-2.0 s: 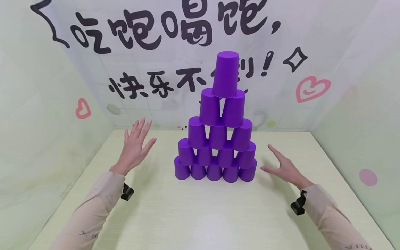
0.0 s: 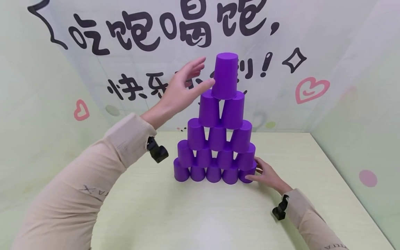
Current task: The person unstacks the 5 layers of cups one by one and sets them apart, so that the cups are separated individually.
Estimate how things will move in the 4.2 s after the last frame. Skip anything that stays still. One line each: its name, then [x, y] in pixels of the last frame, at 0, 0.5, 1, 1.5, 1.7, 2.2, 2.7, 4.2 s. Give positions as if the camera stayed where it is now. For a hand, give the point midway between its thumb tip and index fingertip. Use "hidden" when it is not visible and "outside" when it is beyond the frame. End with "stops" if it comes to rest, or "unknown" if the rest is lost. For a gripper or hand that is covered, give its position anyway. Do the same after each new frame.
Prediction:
purple plastic cup: [225, 76] [225, 76] [226, 75] [225, 75] [225, 75] [224, 74] [217, 68] [116, 113]
left hand: [209, 67] [222, 63] [228, 63] [228, 67] [228, 67] [227, 64] [220, 58] [112, 105]

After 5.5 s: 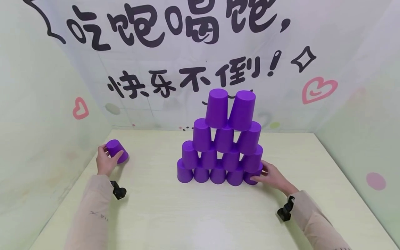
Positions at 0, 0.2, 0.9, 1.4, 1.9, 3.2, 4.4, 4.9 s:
left hand: [112, 148] [113, 150] [112, 151] [109, 152] [101, 137] [207, 96] [222, 100] [216, 93]

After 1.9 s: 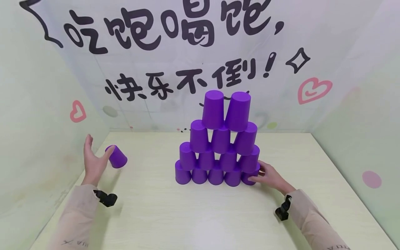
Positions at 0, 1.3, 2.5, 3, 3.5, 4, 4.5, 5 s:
purple plastic cup: [213, 110] [213, 110] [214, 109] [209, 104] [184, 97] [142, 105] [126, 128] [129, 142]
left hand: [98, 140] [203, 98] [218, 101] [212, 95] [185, 89] [140, 96] [123, 121] [126, 137]

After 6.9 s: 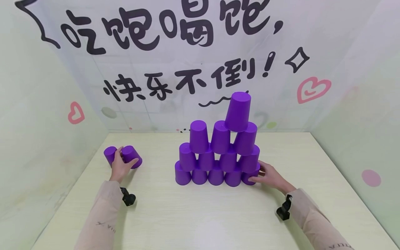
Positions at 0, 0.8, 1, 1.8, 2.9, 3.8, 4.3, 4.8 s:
purple plastic cup: [238, 111] [238, 111] [238, 111] [238, 111] [238, 112] [228, 100] [198, 101] [158, 110]
left hand: [127, 153] [142, 124] [152, 119] [198, 95] [244, 101] [232, 89] [200, 91] [157, 101]

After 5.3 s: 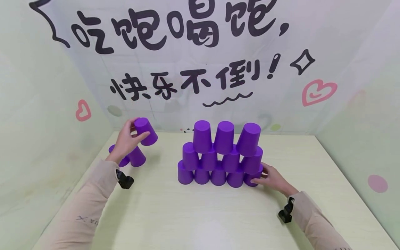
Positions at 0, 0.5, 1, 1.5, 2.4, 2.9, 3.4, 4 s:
purple plastic cup: [146, 131] [153, 150] [155, 151] [153, 152] [151, 149] stops
left hand: [144, 125] [150, 146] [152, 148] [150, 149] [150, 145] [159, 125] [193, 119] [206, 127]

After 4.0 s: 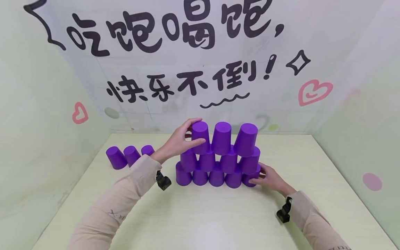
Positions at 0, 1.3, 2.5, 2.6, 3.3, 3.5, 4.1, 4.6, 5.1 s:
purple plastic cup: [201, 138] [164, 128] [164, 157] stops
left hand: [204, 129] [164, 120] [165, 150] [166, 151] [167, 152] [167, 152] [167, 148] [168, 129] [193, 125]

